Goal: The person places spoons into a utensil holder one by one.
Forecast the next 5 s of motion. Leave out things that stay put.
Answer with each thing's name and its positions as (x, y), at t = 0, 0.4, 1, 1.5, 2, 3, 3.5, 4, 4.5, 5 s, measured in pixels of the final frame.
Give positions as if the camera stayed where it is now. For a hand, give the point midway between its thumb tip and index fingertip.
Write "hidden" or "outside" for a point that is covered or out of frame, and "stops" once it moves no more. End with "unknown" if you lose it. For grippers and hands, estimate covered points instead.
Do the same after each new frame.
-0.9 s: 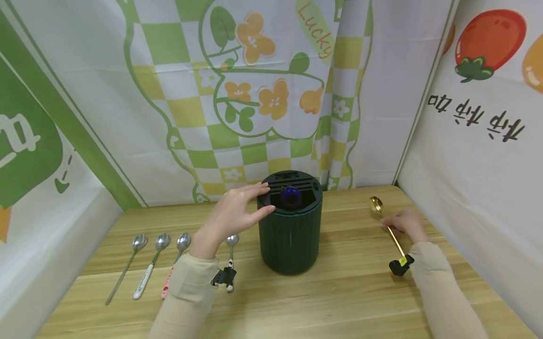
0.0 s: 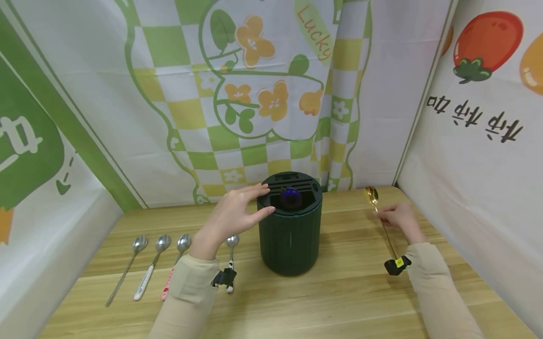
gold spoon: (384, 227) (380, 221) (373, 212) (368, 205) (363, 200) (353, 188) (350, 183) (345, 177) (339, 172) (336, 166)
right hand: (367, 213) (363, 207) (358, 199) (354, 193) (350, 188) (342, 179) (339, 176) (333, 171) (329, 165) (325, 160)

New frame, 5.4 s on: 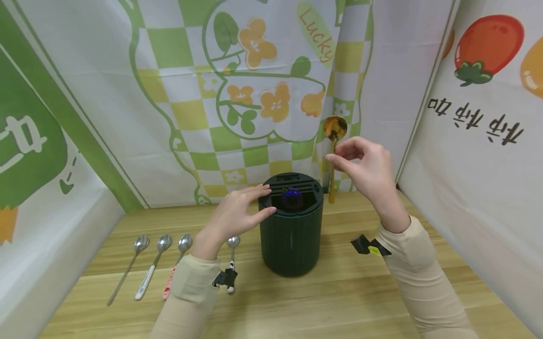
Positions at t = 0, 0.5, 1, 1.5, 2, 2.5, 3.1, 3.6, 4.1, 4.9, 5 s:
gold spoon: (333, 161) (327, 156) (319, 153) (313, 158) (312, 163) (312, 169) (311, 177) (310, 181) (309, 181) (286, 187) (286, 187)
right hand: (323, 156) (316, 151) (309, 149) (303, 153) (303, 157) (302, 163) (301, 172) (300, 178) (300, 184) (325, 191) (324, 191)

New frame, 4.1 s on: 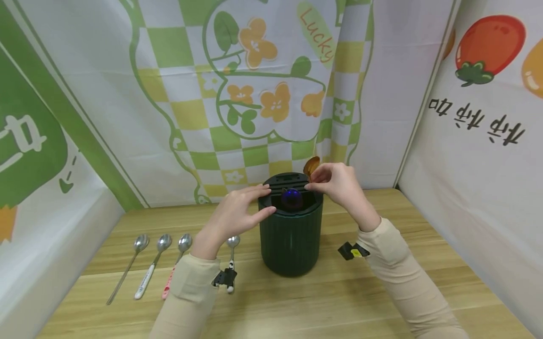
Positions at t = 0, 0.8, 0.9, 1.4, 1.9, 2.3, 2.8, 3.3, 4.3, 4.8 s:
gold spoon: (309, 181) (285, 186) stops
right hand: (300, 184) (325, 192) (324, 191) (312, 194) (301, 198) stops

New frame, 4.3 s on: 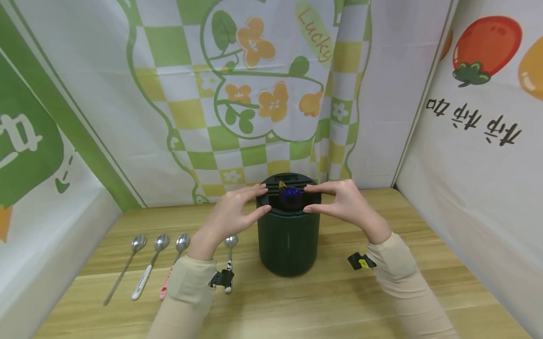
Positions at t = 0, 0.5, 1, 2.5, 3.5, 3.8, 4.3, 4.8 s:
left hand: (263, 197) (257, 199) (241, 203) (225, 244) (224, 250) stops

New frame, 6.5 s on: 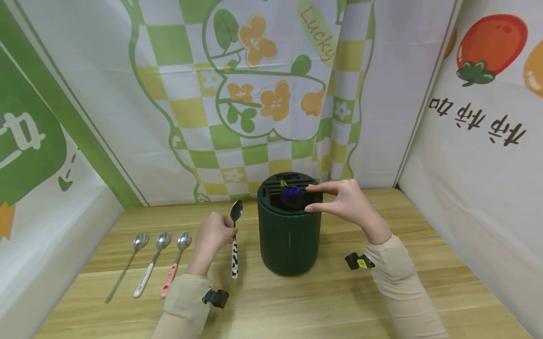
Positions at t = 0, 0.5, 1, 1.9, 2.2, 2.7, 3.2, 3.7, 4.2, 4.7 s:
spoon with cow-print handle: (234, 240) (237, 226) (239, 214) (243, 198) (245, 192) (247, 183) (250, 173) (257, 164) (262, 161) (268, 168)
left hand: (228, 231) (231, 214) (232, 205) (238, 188) (238, 184) (240, 175) (243, 164) (250, 155) (255, 154) (260, 159)

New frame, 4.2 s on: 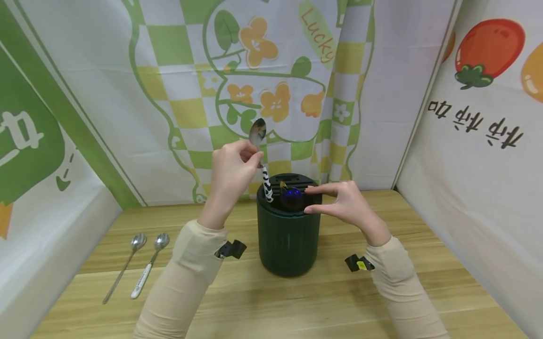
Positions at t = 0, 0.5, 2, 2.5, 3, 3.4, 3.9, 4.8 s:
spoon with cow-print handle: (262, 162) (268, 169) (271, 183) (272, 186) (273, 190) (277, 192) (295, 187) (295, 187)
left hand: (255, 155) (260, 160) (264, 174) (266, 180) (267, 183) (264, 184) (240, 186) (222, 209)

